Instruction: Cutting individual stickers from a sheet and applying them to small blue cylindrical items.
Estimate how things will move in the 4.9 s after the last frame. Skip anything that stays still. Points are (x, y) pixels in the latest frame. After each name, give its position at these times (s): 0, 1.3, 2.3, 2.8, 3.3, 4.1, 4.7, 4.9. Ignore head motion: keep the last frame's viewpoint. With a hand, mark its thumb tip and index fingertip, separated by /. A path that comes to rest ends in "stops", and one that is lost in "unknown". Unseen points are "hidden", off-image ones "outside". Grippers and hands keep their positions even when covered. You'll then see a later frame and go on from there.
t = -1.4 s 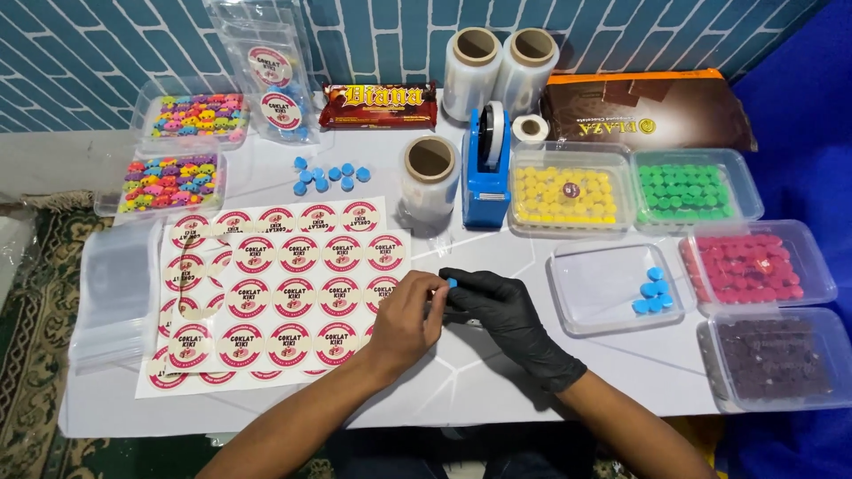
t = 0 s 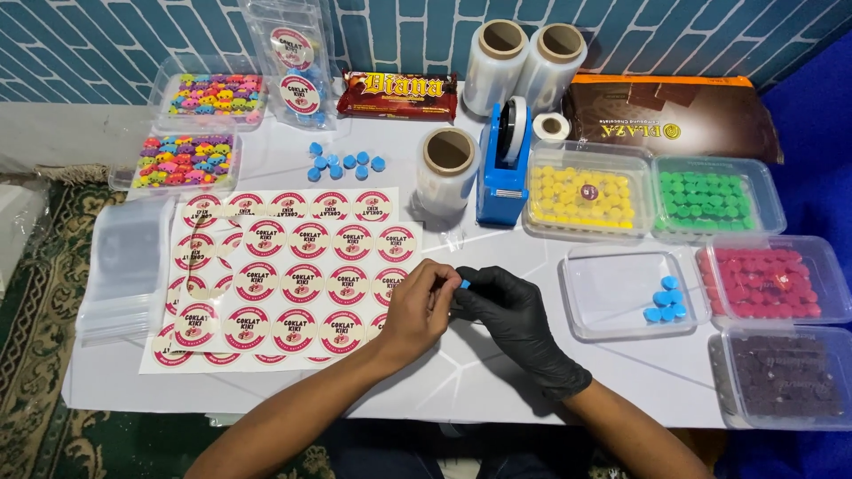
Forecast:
right hand: (455, 293)/(459, 278) (457, 298)/(461, 267) (459, 294)/(467, 279) (469, 283)/(474, 260) (469, 272)/(467, 256) (468, 274)/(466, 265) (489, 259)/(493, 240) (473, 268)/(476, 257)

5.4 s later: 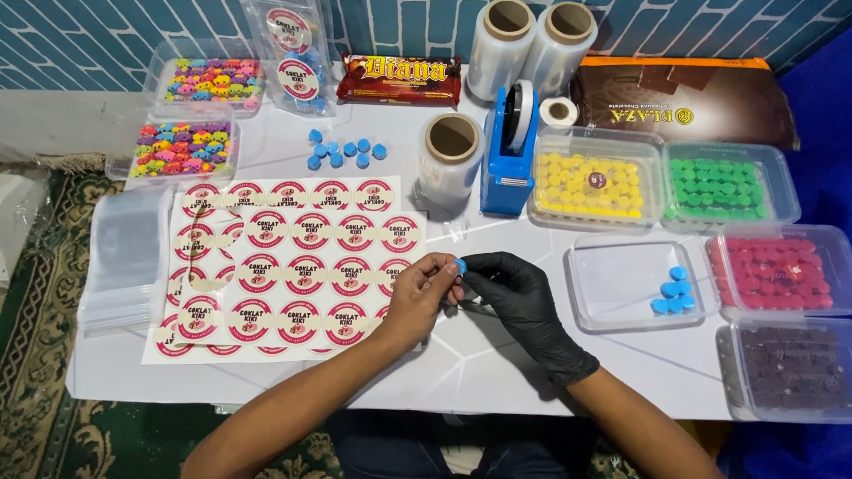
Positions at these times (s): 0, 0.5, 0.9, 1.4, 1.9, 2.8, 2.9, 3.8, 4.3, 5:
small blue cylindrical candy: (461, 266) (464, 271) (470, 277) (458, 265) (467, 267) (416, 229) (420, 231) stops
left hand: (453, 268)/(460, 271) (458, 270)/(467, 274) (462, 278)/(469, 271) (451, 268)/(456, 266) (463, 271)/(465, 271) (411, 235)/(412, 231) (416, 236)/(415, 232) (419, 240)/(418, 236) stops
right hand: (460, 274)/(463, 259) (472, 270)/(470, 265) (474, 270)/(485, 252) (490, 258)/(487, 245) (465, 273)/(464, 263) (526, 181)/(535, 174) (501, 181)/(527, 174) (502, 159)/(530, 169) (517, 155)/(522, 158) (527, 162)/(542, 146)

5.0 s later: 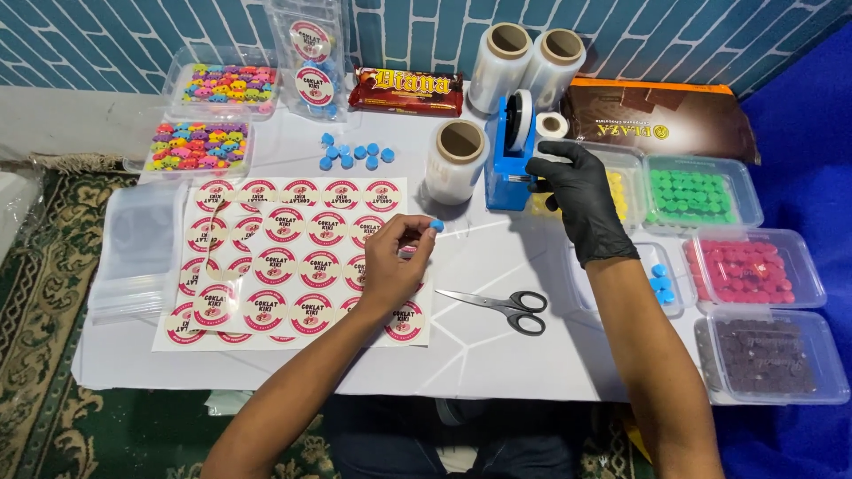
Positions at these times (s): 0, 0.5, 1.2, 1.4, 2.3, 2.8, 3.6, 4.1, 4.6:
small blue cylindrical candy: (437, 225) (438, 225) (440, 225) (439, 226) (440, 226) (438, 226) (457, 248) (457, 249) (463, 264)
left hand: (433, 230)/(431, 225) (434, 230)/(432, 226) (434, 231)/(433, 227) (434, 231)/(433, 227) (434, 231)/(434, 225) (434, 231)/(433, 229) (455, 251)/(455, 244) (454, 253)/(455, 244) (457, 266)/(461, 258)
right hand: (528, 161)/(541, 149) (519, 192)/(547, 166) (520, 198)/(558, 171) (517, 199)/(556, 173) (511, 197)/(540, 173) (505, 215)/(561, 181) (469, 243)/(504, 195) (468, 246)/(507, 196) (463, 262)/(505, 188)

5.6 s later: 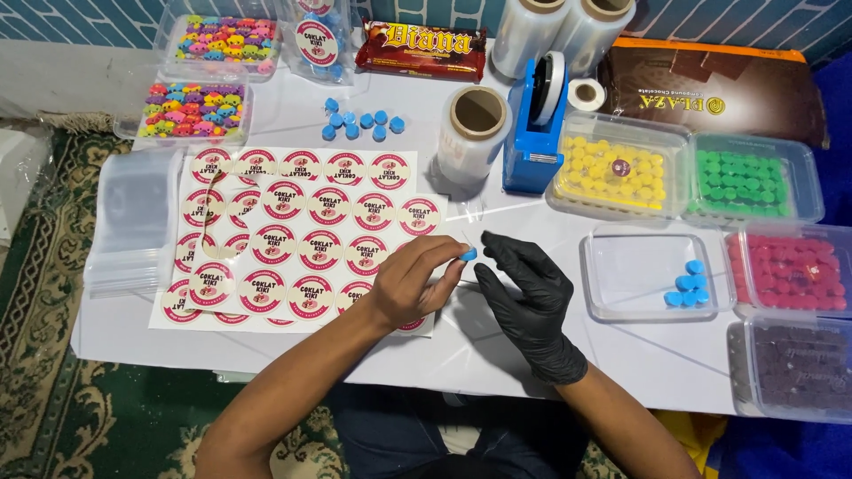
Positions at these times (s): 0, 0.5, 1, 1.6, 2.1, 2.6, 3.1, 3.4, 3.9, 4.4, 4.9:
small blue cylindrical candy: (469, 254) (474, 260) (482, 257) (482, 256) (478, 262) (483, 257) (486, 260) (479, 257) (475, 259) (484, 250) (472, 237)
left hand: (461, 258)/(466, 249) (465, 260)/(474, 253) (472, 259)/(461, 217) (470, 252)/(479, 244) (467, 259)/(473, 258) (469, 257)/(474, 256) (476, 261)/(482, 257) (470, 257)/(476, 254) (469, 260)/(472, 263) (470, 259)/(484, 246) (467, 246)/(470, 235)
right hand: (479, 263)/(486, 246) (483, 269)/(488, 253) (483, 260)/(490, 247) (480, 258)/(486, 251) (478, 259)/(484, 258) (482, 258)/(487, 255) (483, 258)/(488, 259) (478, 263)/(487, 263) (471, 270)/(482, 266) (478, 265)/(491, 256) (473, 262)/(482, 253)

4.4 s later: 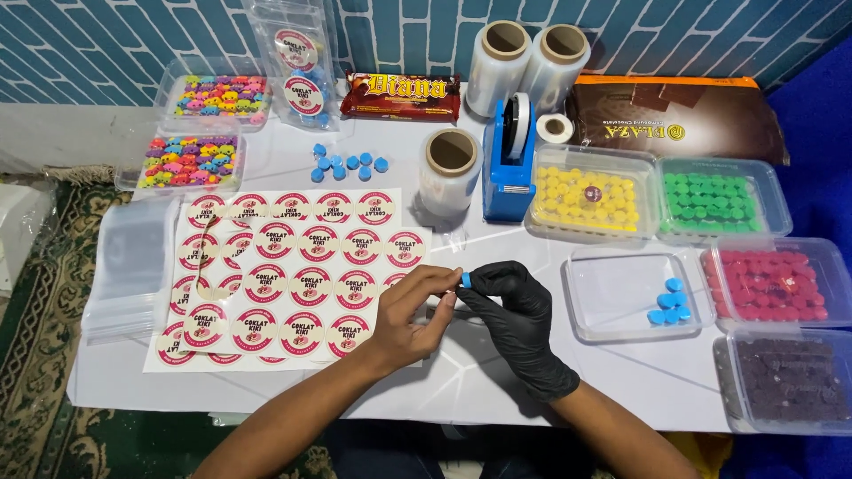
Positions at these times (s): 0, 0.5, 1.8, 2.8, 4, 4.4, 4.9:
right hand: (463, 294)/(474, 285) (457, 291)/(464, 282) (458, 279)/(464, 270) (462, 283)/(464, 273) (465, 280)/(467, 266) (476, 276)/(473, 266) (471, 269)/(468, 259)

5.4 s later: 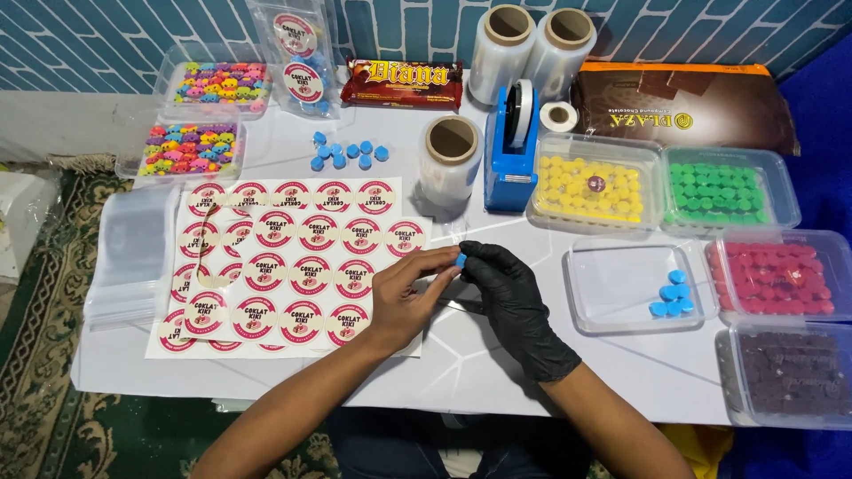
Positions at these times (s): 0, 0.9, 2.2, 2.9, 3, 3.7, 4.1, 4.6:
small blue cylindrical candy: (461, 261) (459, 255) (452, 256) (450, 250) (451, 252) (367, 184) (297, 156) hidden
left hand: (458, 267)/(457, 256) (451, 263)/(449, 233) (371, 221)/(370, 216) (444, 258)/(445, 236) (442, 260)/(445, 243) (363, 193)/(362, 176) (291, 160)/(292, 149) (303, 155)/(303, 154)
right hand: (466, 259)/(465, 245) (459, 262)/(466, 238) (456, 265)/(455, 249) (448, 260)/(456, 240) (448, 262)/(456, 241) (453, 266)/(452, 252) (461, 266)/(459, 252) (472, 238)/(484, 224)

